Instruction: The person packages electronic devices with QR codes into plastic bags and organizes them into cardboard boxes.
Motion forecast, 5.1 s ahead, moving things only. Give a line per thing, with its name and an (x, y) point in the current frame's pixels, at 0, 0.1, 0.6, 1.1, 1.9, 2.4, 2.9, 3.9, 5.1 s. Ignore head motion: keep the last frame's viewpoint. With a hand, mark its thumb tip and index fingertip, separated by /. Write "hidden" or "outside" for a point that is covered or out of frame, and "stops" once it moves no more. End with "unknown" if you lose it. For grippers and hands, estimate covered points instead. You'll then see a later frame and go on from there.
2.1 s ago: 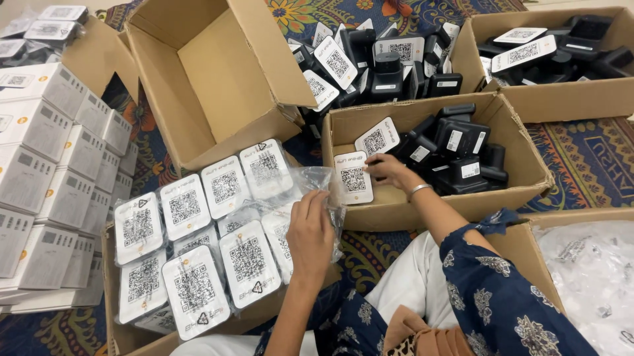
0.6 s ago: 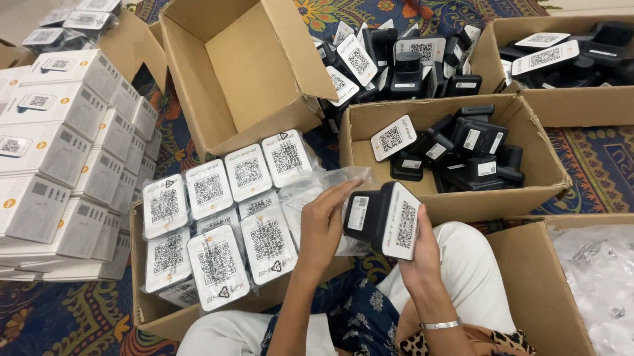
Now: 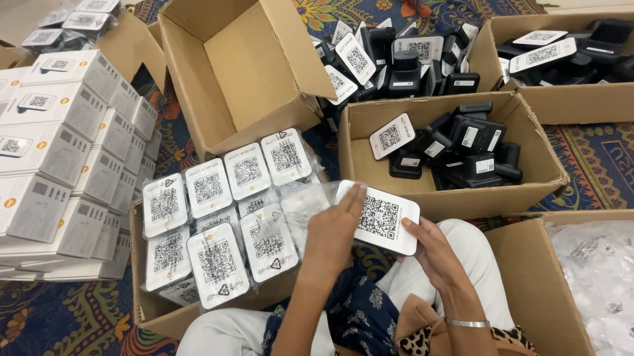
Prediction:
black device with white QR code face: (377, 218) (369, 212) (364, 203) (395, 204) (379, 194) (394, 188) (387, 186) (378, 175) (132, 297)
clear plastic bag: (317, 206) (332, 203) (381, 215) (415, 198) (379, 179) (393, 171) (388, 170) (379, 175) (132, 297)
left hand: (342, 221)/(360, 184) (372, 230)/(385, 195) (432, 263)/(458, 238) (420, 247)/(457, 206) (345, 141)/(343, 135) (338, 134)/(334, 132) (349, 132)/(343, 125) (375, 160)/(349, 142) (139, 260)/(129, 262)
right hand: (406, 220)/(392, 218) (401, 220)/(389, 217) (412, 232)/(398, 220) (401, 185)/(402, 169) (382, 163)/(382, 162) (408, 159)/(415, 148) (385, 141)/(385, 130) (386, 154)/(381, 146) (155, 265)/(162, 249)

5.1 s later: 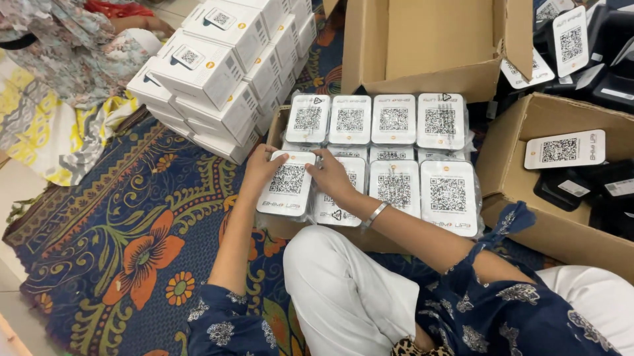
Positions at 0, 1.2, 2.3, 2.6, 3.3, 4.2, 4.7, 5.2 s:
black device with white QR code face: (287, 183) (298, 199) (275, 184) stops
clear plastic bag: (287, 183) (298, 199) (275, 184) stops
clear plastic bag: hidden hidden hidden hidden outside (522, 173) (550, 185) (586, 202)
left hand: (287, 155)/(277, 153) (284, 160)/(277, 163) (421, 147)/(426, 130) outside outside (485, 131)/(484, 137) (502, 135)/(491, 147) (491, 144)/(473, 169)
right hand: (305, 165)/(311, 155) (290, 212)/(290, 179) (440, 199)/(441, 185) outside outside outside outside/(633, 217) outside

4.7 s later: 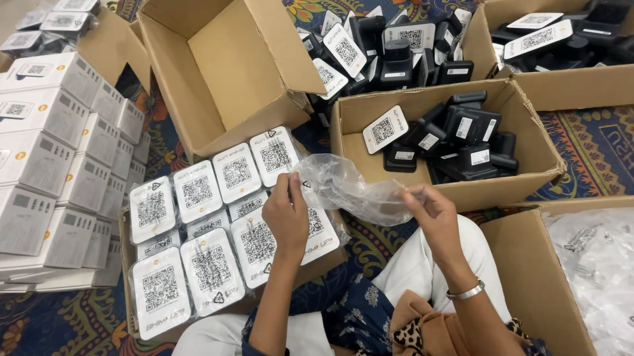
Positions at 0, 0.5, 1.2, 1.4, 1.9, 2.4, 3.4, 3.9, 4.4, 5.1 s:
black device with white QR code face: (384, 130) (384, 130) (384, 130) (384, 130) (384, 130) (384, 130) (361, 136) (353, 128) (367, 137) (424, 175)
clear plastic bag: (355, 190) (383, 190) (360, 203) (363, 202) (348, 195) (335, 183) (322, 165) (318, 164) (324, 165) (326, 169)
left hand: (295, 176)/(297, 186) (303, 178)/(307, 199) (296, 178)/(299, 192) (301, 178)/(304, 184) (313, 180)/(273, 161) (358, 209)/(360, 194) (351, 189)/(347, 176) (352, 188)/(342, 177) (333, 197)/(342, 175) (333, 185)/(341, 170)
right hand: (422, 196)/(403, 192) (450, 204)/(421, 172) (398, 243)/(388, 212) (401, 233)/(394, 197) (415, 200)/(399, 165) (414, 189)/(380, 180) (366, 143)/(385, 126) (341, 145)/(371, 120) (358, 148)/(362, 147) (410, 189)/(417, 177)

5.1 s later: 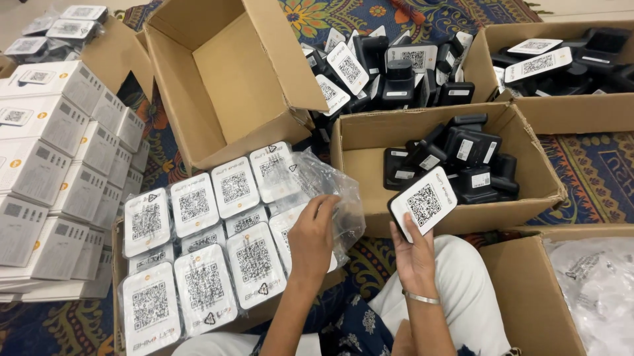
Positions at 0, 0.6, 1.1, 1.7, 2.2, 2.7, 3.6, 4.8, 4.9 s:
black device with white QR code face: (423, 204) (411, 226) (371, 258) (347, 222) (374, 233) (370, 218) (365, 209) (361, 192) (366, 187)
clear plastic bag: (322, 196) (325, 210) (320, 211) (340, 213) (387, 237) (377, 202) (363, 187) (361, 190) (365, 187)
left hand: (327, 214)/(336, 199) (332, 206)/(330, 201) (331, 210)/(334, 206) (393, 252)/(399, 232) (458, 271)/(463, 257) (383, 168)/(392, 152) (319, 147)/(318, 143) (367, 185)/(357, 160) (365, 175)/(348, 160)
right hand: (408, 218)/(416, 205) (450, 238)/(442, 216) (399, 247)/(392, 236) (381, 250)/(378, 238) (400, 235)/(392, 220) (372, 180)/(372, 173) (407, 182)/(410, 171) (379, 152)/(371, 150) (382, 145)/(372, 147)

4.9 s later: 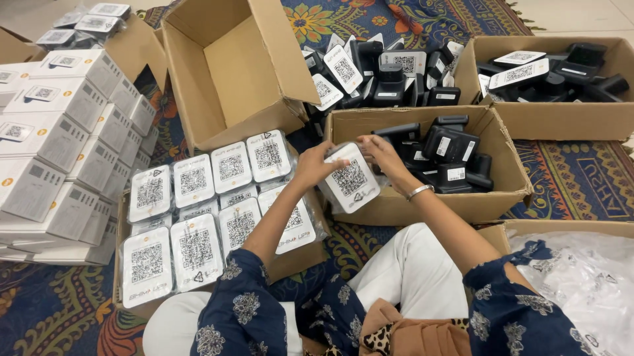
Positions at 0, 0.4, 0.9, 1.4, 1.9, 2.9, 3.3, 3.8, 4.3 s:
black device with white QR code face: (350, 178) (272, 135) (172, 167) (112, 203) (107, 204) hidden hidden hidden (130, 198)
clear plastic bag: (350, 178) (274, 135) (169, 167) (109, 204) (105, 206) hidden hidden hidden (129, 200)
clear plastic bag: hidden hidden hidden hidden hidden hidden (508, 260) (539, 216) (357, 199)
left hand: (349, 166)/(335, 153) (268, 157)/(269, 146) (169, 198)/(154, 196) (137, 214)/(121, 208) (142, 215)/(126, 204) (445, 224)/(464, 215) (495, 249)/(518, 241) (467, 227)/(473, 204) (325, 182)/(334, 183)
right hand: (366, 139)/(358, 141) (323, 143)/(325, 143) (186, 174)/(187, 161) (138, 191)/(137, 186) (138, 205)/(123, 201) (536, 232)/(544, 221) (497, 251)/(502, 246) (561, 223)/(546, 216) (433, 182)/(424, 175)

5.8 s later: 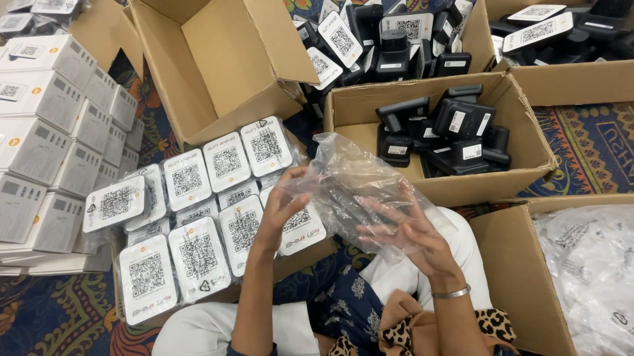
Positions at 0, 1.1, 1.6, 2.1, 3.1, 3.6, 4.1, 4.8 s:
clear plastic bag: (362, 193) (347, 223) (350, 217) (327, 205) (322, 178) (318, 178) (317, 177) (313, 169)
black device with white QR code face: (468, 155) (468, 155) (468, 155) (468, 155) (456, 155) (437, 149) (372, 161) (378, 174)
left hand: (306, 199)/(309, 174) (282, 180)/(276, 154) (304, 199)/(308, 178) (270, 187)/(256, 154) (351, 212)/(365, 200) (336, 194)/(344, 177) (327, 197)/(338, 179) (322, 187)/(326, 172)
right hand: (412, 222)/(401, 176) (384, 250)/(387, 190) (380, 239)/(390, 186) (370, 220)/(379, 181) (441, 147)/(481, 120) (431, 156)/(460, 132) (354, 159)/(351, 137) (394, 183)/(392, 168)

